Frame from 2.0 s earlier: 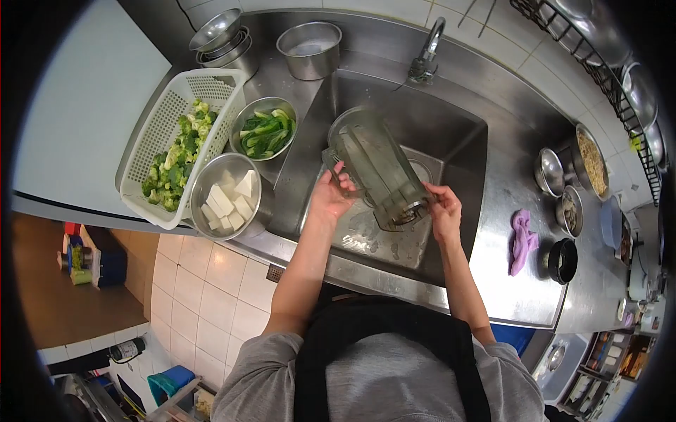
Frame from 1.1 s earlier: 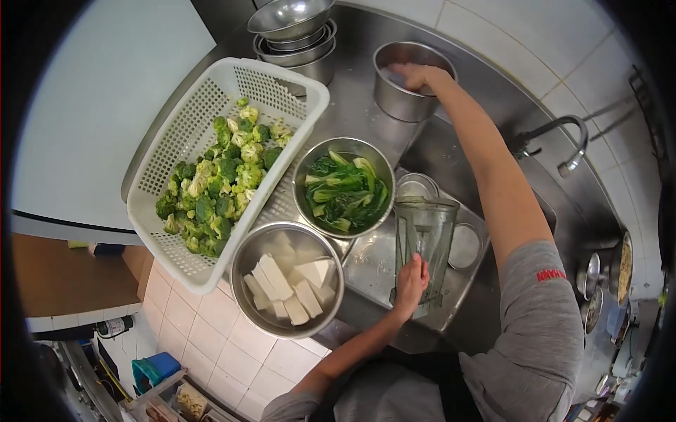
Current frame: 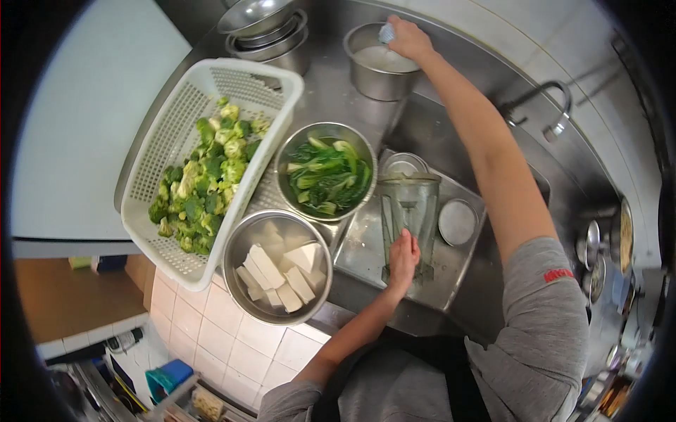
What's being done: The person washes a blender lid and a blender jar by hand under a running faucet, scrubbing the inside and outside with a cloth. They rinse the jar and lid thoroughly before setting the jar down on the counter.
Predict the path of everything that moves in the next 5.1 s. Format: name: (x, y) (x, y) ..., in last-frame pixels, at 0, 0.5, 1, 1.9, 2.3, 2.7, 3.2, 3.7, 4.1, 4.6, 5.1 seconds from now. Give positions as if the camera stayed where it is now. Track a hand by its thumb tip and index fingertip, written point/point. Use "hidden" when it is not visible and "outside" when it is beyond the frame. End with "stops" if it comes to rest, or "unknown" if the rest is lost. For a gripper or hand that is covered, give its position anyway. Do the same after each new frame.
clear plastic blender jar: (408, 222) (547, 268) (587, 312) (580, 321) (557, 324) (552, 320) (554, 318) (566, 311) (570, 318) (569, 325) (565, 337)
light blue and green scrubbing cloth: (387, 34) (552, 272) (578, 325) (570, 343) (571, 333) (558, 323) (560, 315) (561, 321) (567, 317) (585, 317) (568, 325)
left hand: (403, 229)/(413, 249) (527, 265)/(515, 288) (567, 321)/(553, 329) (603, 303)/(595, 297) (549, 319)/(549, 314) (546, 309)/(548, 306) (541, 314)/(546, 299) (570, 295)/(566, 297) (579, 312)/(573, 306) (573, 324)/(572, 301) (545, 367)/(556, 325)
right hand: (389, 41)/(391, 23) (560, 275)/(562, 253) (568, 330)/(586, 313) (571, 343)/(580, 336) (565, 335)/(581, 330) (548, 326)/(563, 316) (560, 323)/(565, 314) (561, 330)/(561, 322) (564, 323)/(571, 317) (581, 320)/(589, 311) (560, 333)/(571, 324)

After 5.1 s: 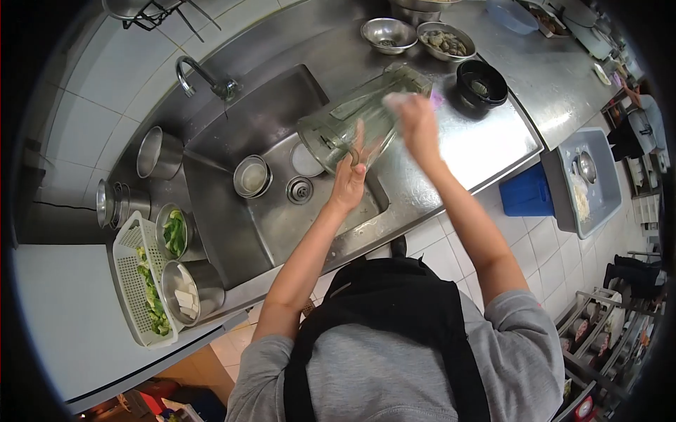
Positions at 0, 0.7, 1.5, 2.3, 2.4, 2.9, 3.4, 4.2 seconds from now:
clear plastic blender jar: (363, 118) (364, 119) (357, 131) (366, 119) (366, 118) (369, 124) (367, 124) (374, 130)
light blue and green scrubbing cloth: (393, 102) (381, 99) (367, 97) (345, 147) (342, 154) (377, 113) (355, 149) (412, 112)
left hand: (362, 167)/(358, 124) (312, 134)/(341, 122) (285, 143)/(338, 124) (319, 132)/(329, 119) (318, 133)/(327, 120) (340, 152)/(337, 133) (295, 139)/(334, 125) (320, 138)/(363, 129)
right hand: (402, 116)/(391, 98) (359, 149)/(350, 144) (372, 103)/(365, 92) (387, 128)/(380, 120) (356, 157)/(347, 154) (384, 123)/(380, 117) (368, 153)/(362, 147) (407, 120)/(405, 117)

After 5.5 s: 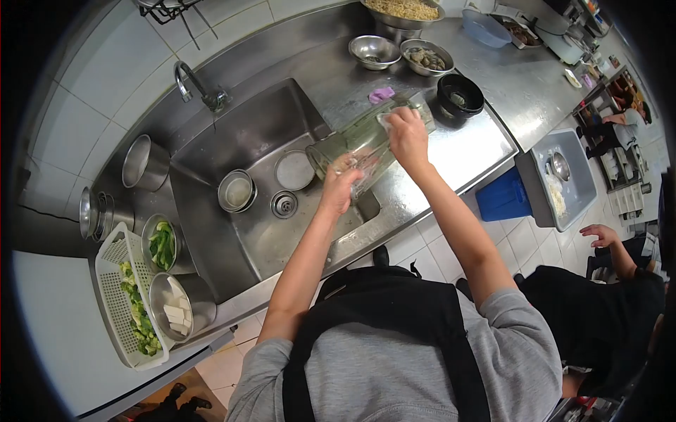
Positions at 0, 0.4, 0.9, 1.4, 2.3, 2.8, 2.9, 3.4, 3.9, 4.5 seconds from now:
clear plastic blender jar: (368, 141) (366, 136) (352, 140) (259, 217) (248, 264) (272, 217) (295, 191) (349, 143) (357, 130) (378, 117)
light blue and green scrubbing cloth: (387, 120) (360, 145) (357, 153) (297, 162) (268, 193) (365, 163) (380, 147) (406, 112) (416, 120) (405, 96)
left hand: (361, 172)/(369, 153) (365, 172)/(369, 152) (341, 175)/(345, 152) (261, 256)/(258, 226) (268, 297)/(261, 273) (272, 257)/(272, 228) (283, 231)/(287, 203) (313, 139)/(320, 137) (324, 141)/(316, 134) (374, 143)/(362, 128)
right hand: (389, 129)/(383, 124) (369, 149)/(360, 143) (371, 163)/(361, 155) (305, 168)/(295, 159) (280, 204)/(264, 197) (370, 172)/(359, 157) (387, 147)/(379, 131) (413, 125)/(407, 118) (421, 125)/(415, 118) (413, 102)/(405, 89)

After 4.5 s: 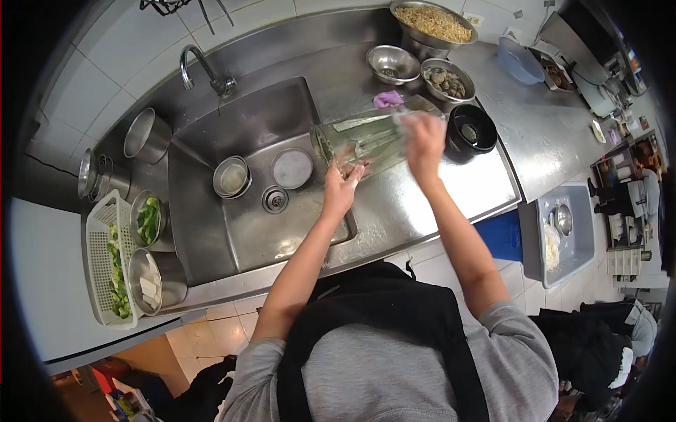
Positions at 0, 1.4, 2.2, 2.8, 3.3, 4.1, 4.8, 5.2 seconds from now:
clear plastic blender jar: (373, 139) (380, 139) (365, 137) (359, 145) (364, 145) (375, 146) (362, 150) (364, 154)
light blue and green scrubbing cloth: (405, 123) (386, 169) (392, 140) (397, 120) (397, 127) (397, 140) (406, 123) (364, 151)
left hand: (362, 167)/(354, 148) (349, 141)/(353, 132) (334, 145)/(344, 137) (320, 143)/(348, 133) (334, 138)/(351, 135) (364, 177)/(355, 152) (341, 161)/(337, 141) (332, 140)/(338, 135)
right hand: (413, 132)/(406, 116) (385, 175)/(381, 161) (370, 146)/(366, 140) (406, 131)/(397, 122) (377, 128)/(370, 120) (402, 154)/(399, 145) (414, 133)/(411, 126) (371, 150)/(362, 145)

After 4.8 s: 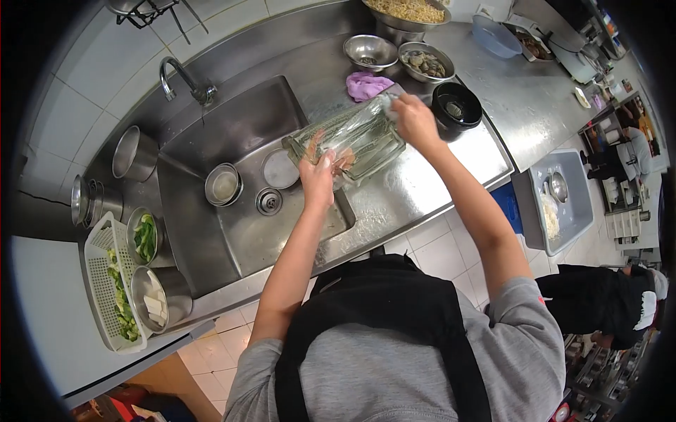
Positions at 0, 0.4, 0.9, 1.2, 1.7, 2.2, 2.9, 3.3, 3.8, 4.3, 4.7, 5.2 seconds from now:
clear plastic blender jar: (351, 137) (353, 140) (351, 133) (354, 135) (349, 139) (335, 123) (334, 118) stops
light blue and green scrubbing cloth: (391, 107) (352, 137) (391, 110) (403, 120) (407, 122) (394, 138) (387, 139) (377, 144) (398, 142) (401, 116) (388, 118) (391, 129)
left hand: (331, 150)/(324, 132) (319, 131)/(325, 126) (321, 127)/(331, 129) (315, 131)/(324, 129) (293, 137)/(283, 129) (299, 126)/(314, 131) (302, 118)/(315, 123) (299, 119)/(315, 125) stops
right hand: (400, 115)/(396, 109) (360, 136)/(350, 132) (388, 112)/(381, 101) (409, 125)/(404, 110) (412, 126)/(410, 115) (399, 143)/(395, 132) (392, 142)/(388, 137) (386, 138)/(382, 131) (400, 145)/(399, 136) (408, 120)/(406, 116) (390, 119)/(384, 117) (392, 126)/(384, 117)

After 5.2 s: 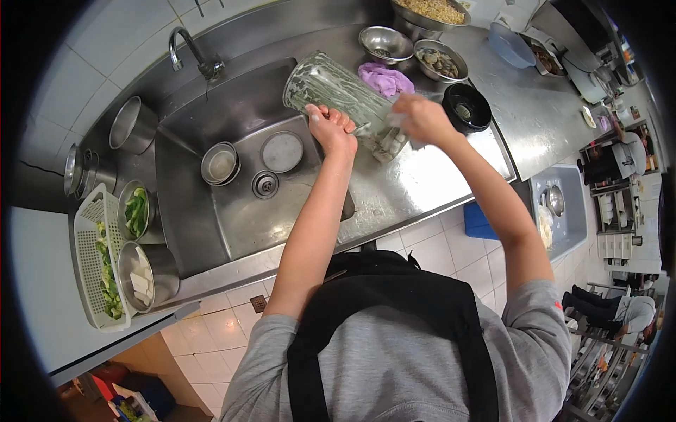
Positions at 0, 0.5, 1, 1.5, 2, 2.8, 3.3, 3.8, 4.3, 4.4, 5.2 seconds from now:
clear plastic blender jar: (343, 103) (336, 120) (331, 116) (333, 114) (334, 113) (363, 93) (378, 89) (376, 86) (379, 87) (384, 85) (347, 88)
light blue and green scrubbing cloth: (401, 122) (410, 137) (386, 148) (389, 155) (409, 139) (423, 137) (416, 126) (428, 115) (435, 116) (438, 114) (411, 111)
left hand: (307, 104)/(325, 112) (292, 142)/(313, 151) (293, 140)/(313, 149) (292, 135)/(313, 145) (292, 132)/(312, 142) (402, 140)/(380, 102) (407, 142)/(407, 113) (405, 140)/(406, 111) (410, 140)/(405, 109) (408, 127)/(375, 98) (348, 108)/(355, 103)
right hand: (403, 119)/(396, 109) (414, 133)/(409, 124) (391, 146)/(385, 136) (392, 156)/(390, 142) (409, 135)/(410, 123) (424, 132)/(427, 121) (422, 131)/(420, 120) (428, 119)/(430, 109) (436, 112)/(437, 105) (437, 103)/(437, 99) (407, 104)/(403, 93)

